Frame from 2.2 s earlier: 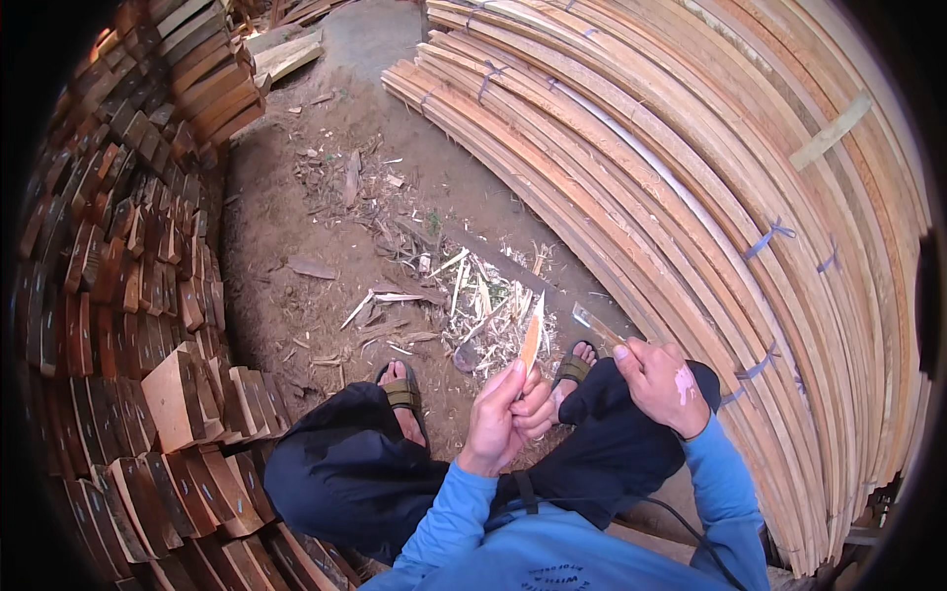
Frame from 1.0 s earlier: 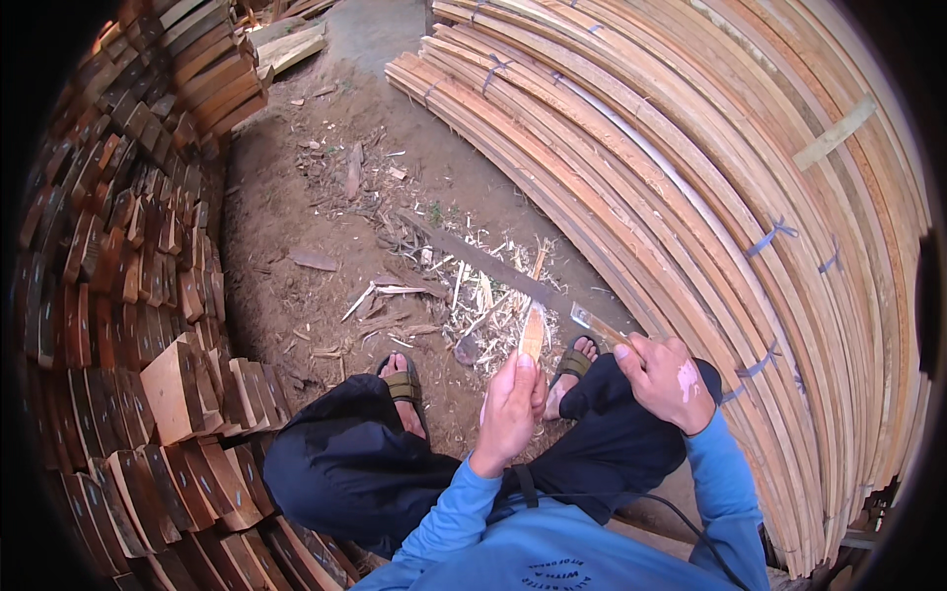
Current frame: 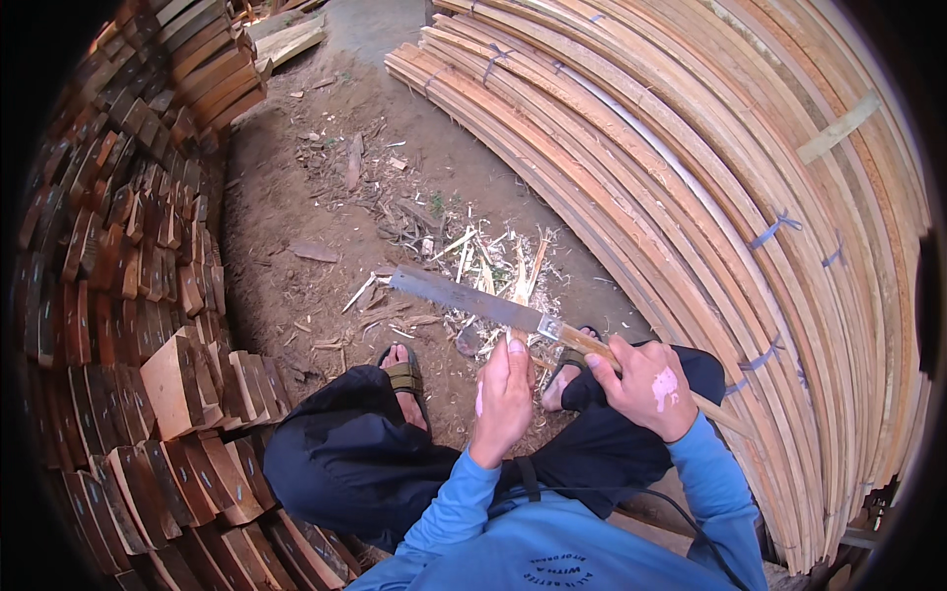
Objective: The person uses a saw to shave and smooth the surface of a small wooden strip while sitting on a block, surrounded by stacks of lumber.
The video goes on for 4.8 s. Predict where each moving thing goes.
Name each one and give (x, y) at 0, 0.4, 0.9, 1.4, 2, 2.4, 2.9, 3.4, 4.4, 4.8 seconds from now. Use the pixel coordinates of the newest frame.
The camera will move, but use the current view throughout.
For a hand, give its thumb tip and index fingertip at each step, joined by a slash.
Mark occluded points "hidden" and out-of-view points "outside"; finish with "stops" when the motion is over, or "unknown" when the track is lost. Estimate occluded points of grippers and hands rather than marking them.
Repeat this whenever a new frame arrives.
hand saw with wooden handle: (550, 327) (580, 293) (550, 321) (564, 308) (567, 307) (569, 302) (555, 326) (558, 316) (547, 333) (565, 301)
right hand: (593, 359)/(617, 355) (611, 336)/(626, 341) (594, 354)/(614, 340) (598, 357)/(620, 358) (600, 357)/(617, 350) (601, 354)/(617, 355) (599, 358)/(617, 347) (600, 348)/(616, 354) (595, 361)/(617, 355) (598, 351)/(616, 342)

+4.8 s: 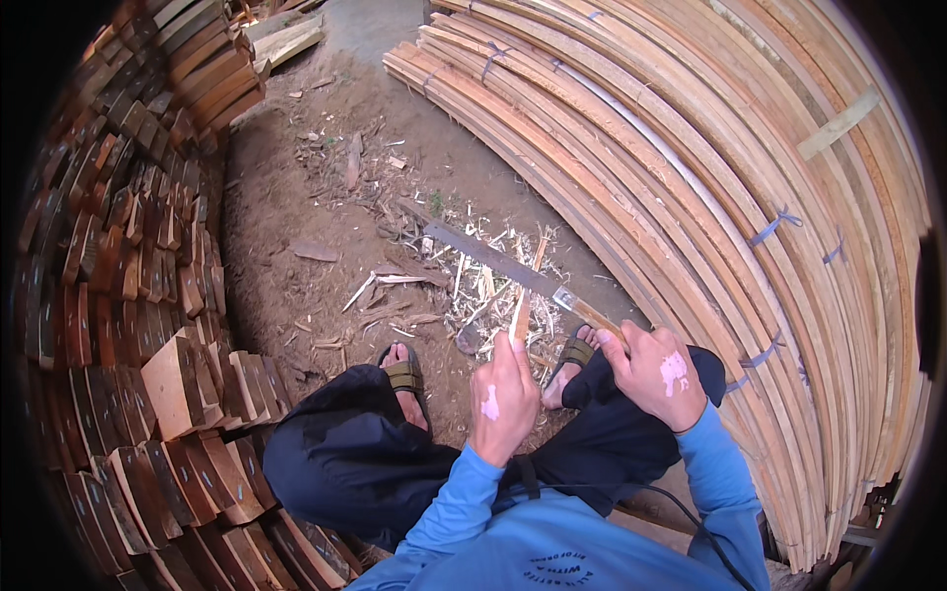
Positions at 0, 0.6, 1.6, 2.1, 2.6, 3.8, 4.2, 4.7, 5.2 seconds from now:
hand saw with wooden handle: (564, 298) (567, 306) (594, 273) (555, 317) (567, 306) (578, 305) (611, 276) (575, 311) (588, 313)
left hand: (520, 343)/(515, 352) (522, 344)/(521, 352) (520, 339)/(523, 353) (524, 344)/(518, 348) (525, 345)/(519, 352) (519, 343)/(524, 354) (511, 338)/(527, 359) (520, 339)/(535, 367) (513, 333)/(542, 350)
right hand: (597, 349)/(616, 339) (602, 354)/(617, 350) (621, 320)/(632, 332) (601, 352)/(623, 342) (607, 345)/(632, 349) (615, 352)/(641, 351) (639, 324)/(658, 342) (614, 349)/(641, 354) (627, 346)/(647, 361)

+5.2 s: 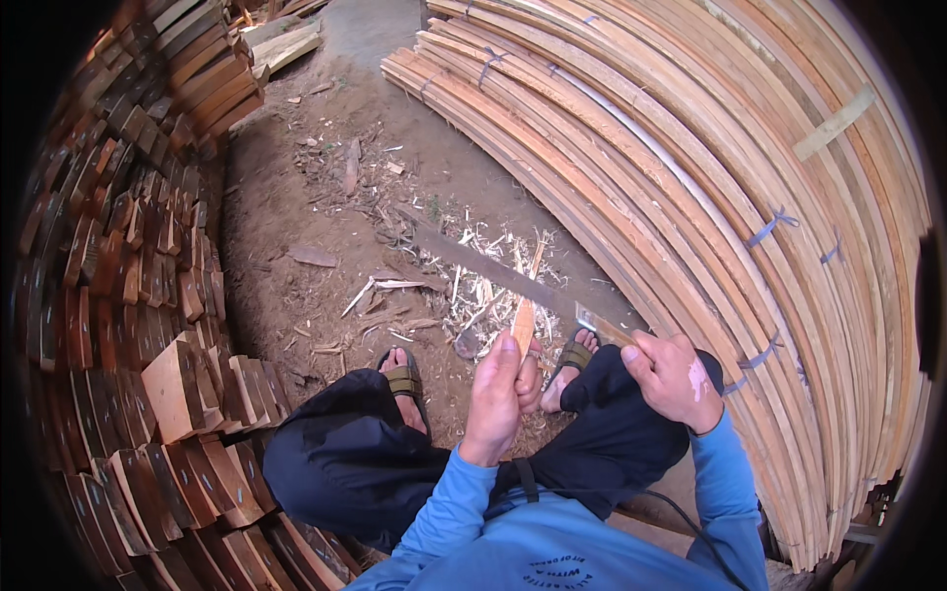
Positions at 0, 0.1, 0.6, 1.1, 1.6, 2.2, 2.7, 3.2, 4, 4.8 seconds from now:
hand saw with wooden handle: (584, 316) (580, 329) (581, 321) (592, 316) (580, 326) (563, 307) (560, 328) (567, 308) (561, 346) (557, 333)
small pointed wooden strip: (522, 329) (534, 340) (537, 344) (534, 340) (534, 346) (525, 335) (524, 344) (540, 337) (521, 319) (508, 337)
left hand: (510, 336)/(539, 353) (521, 341)/(547, 357) (527, 347)/(539, 372) (525, 347)/(535, 373) (523, 348)/(533, 374) (517, 339)/(526, 361) (517, 346)/(518, 369) (525, 357)/(526, 383) (527, 351)/(538, 368) (512, 340)/(520, 353)
right hand: (624, 348)/(643, 363) (619, 359)/(640, 370) (619, 351)/(643, 358) (626, 347)/(649, 360) (619, 353)/(642, 364) (603, 339)/(630, 350) (608, 348)/(631, 361) (613, 332)/(637, 346) (613, 374)/(632, 359) (600, 368)/(622, 369)

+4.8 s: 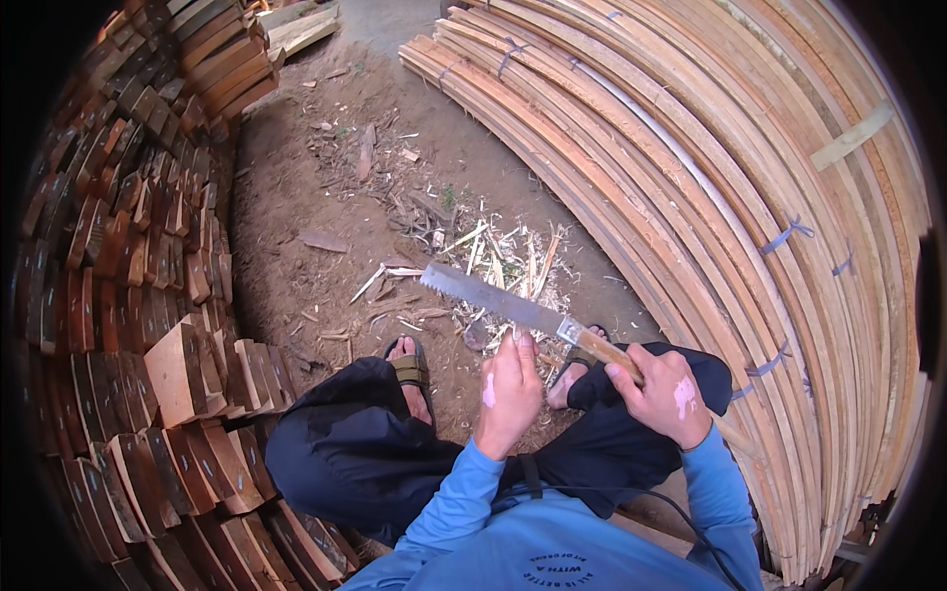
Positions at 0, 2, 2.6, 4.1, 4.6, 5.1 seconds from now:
hand saw with wooden handle: (570, 329) (561, 323) (557, 332) (609, 269) (580, 326) (574, 331)
small pointed wooden strip: (519, 331) (523, 331) (524, 335) (507, 311) (540, 345) (539, 356)
left hand: (524, 335)/(530, 348) (527, 346)/(518, 354) (530, 345)/(521, 354) (513, 322)/(526, 335) (533, 338)/(545, 352) (530, 344)/(539, 368)
right hand: (611, 368)/(632, 370) (605, 363)/(622, 363) (602, 368)/(621, 368) (636, 345)/(643, 315) (632, 364)/(652, 362) (638, 344)/(651, 351)

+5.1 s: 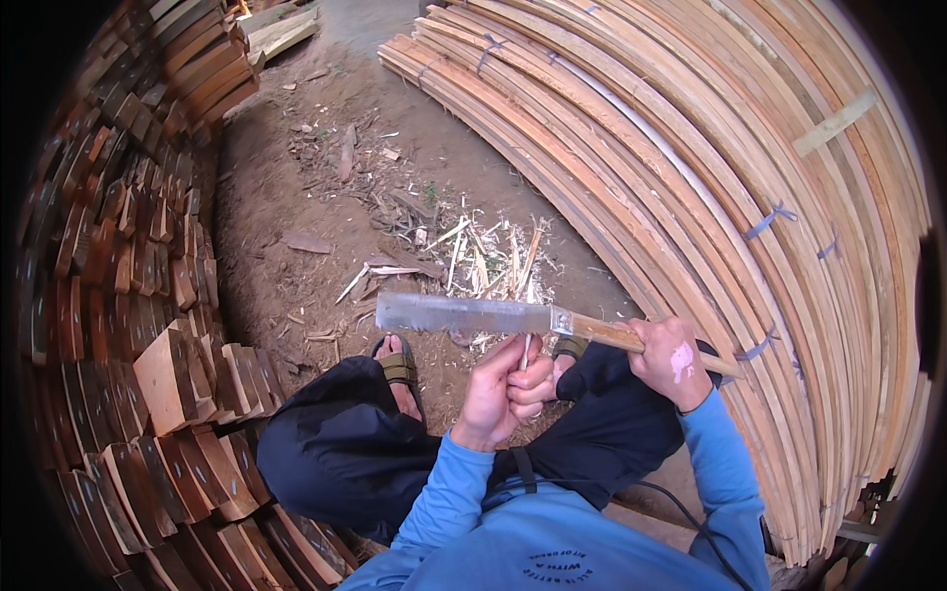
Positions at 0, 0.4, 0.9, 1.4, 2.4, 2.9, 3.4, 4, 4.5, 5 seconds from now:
hand saw with wooden handle: (561, 321) (553, 318) (593, 270) (581, 303) (582, 282) (557, 309) (543, 320) (541, 320) (538, 317) (536, 308)
small pointed wooden strip: (527, 346) (525, 345) (528, 314) (518, 325) (534, 327) (507, 323) (508, 326) (510, 328) (507, 326) (505, 320)
left hand: (517, 333)/(527, 357) (515, 331)/(525, 351) (517, 328)/(531, 351) (506, 332)/(510, 358) (544, 338)/(554, 358) (507, 327)/(511, 326) (506, 332)/(510, 331) (507, 330)/(512, 335) stops
right hand: (625, 331)/(639, 338) (628, 331)/(632, 329) (642, 314)/(643, 317) (640, 336)/(635, 333) (640, 328)/(652, 332) (633, 349)/(646, 348) (623, 353)/(633, 351) (618, 350)/(627, 346) (620, 349)/(627, 350) (613, 343)/(623, 342)

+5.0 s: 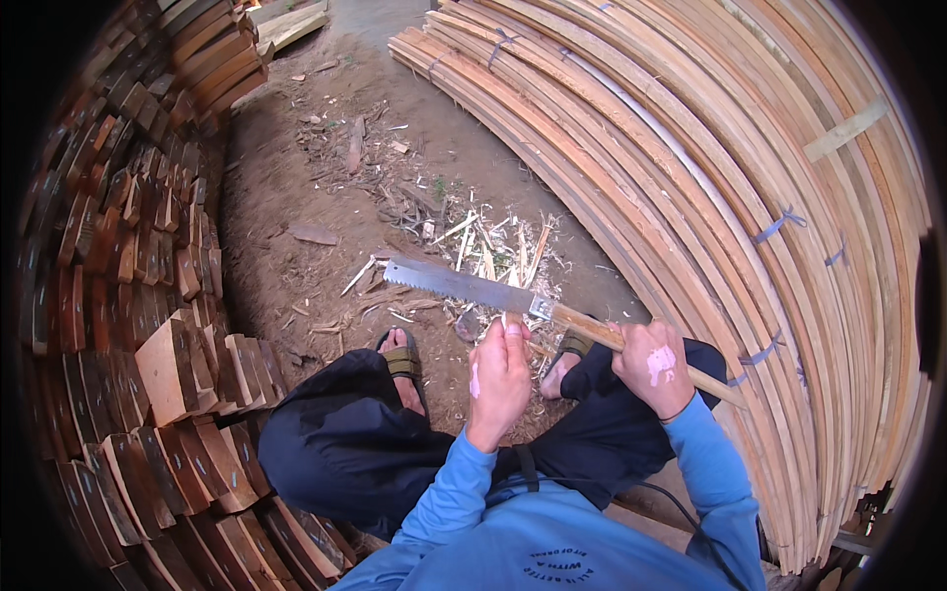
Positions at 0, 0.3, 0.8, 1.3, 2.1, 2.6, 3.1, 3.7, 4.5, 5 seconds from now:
hand saw with wooden handle: (543, 306) (576, 261) (557, 290) (560, 305) (574, 305) (595, 262) (593, 260) (572, 315) (570, 289) (570, 263)
small pointed wooden strip: (512, 318) (511, 309) (517, 313) (518, 320) (529, 319) (538, 314) (561, 328) (525, 337) (533, 317) (534, 318)
left hand: (514, 325)/(525, 337) (515, 325)/(525, 336) (522, 329)/(536, 343) (519, 328)/(535, 340) (525, 328)/(539, 349) (532, 328)/(547, 333) (544, 338)/(557, 353) (517, 330)/(530, 350) (520, 322)/(542, 355) (535, 328)/(547, 362)
right hand: (620, 344)/(630, 343) (635, 323)/(641, 325) (630, 324)/(640, 329) (636, 334)/(645, 338) (638, 342)/(648, 346) (642, 320)/(649, 327) (654, 320)/(661, 323) (637, 331)/(645, 339) (638, 333)/(649, 342) (637, 323)/(647, 328)

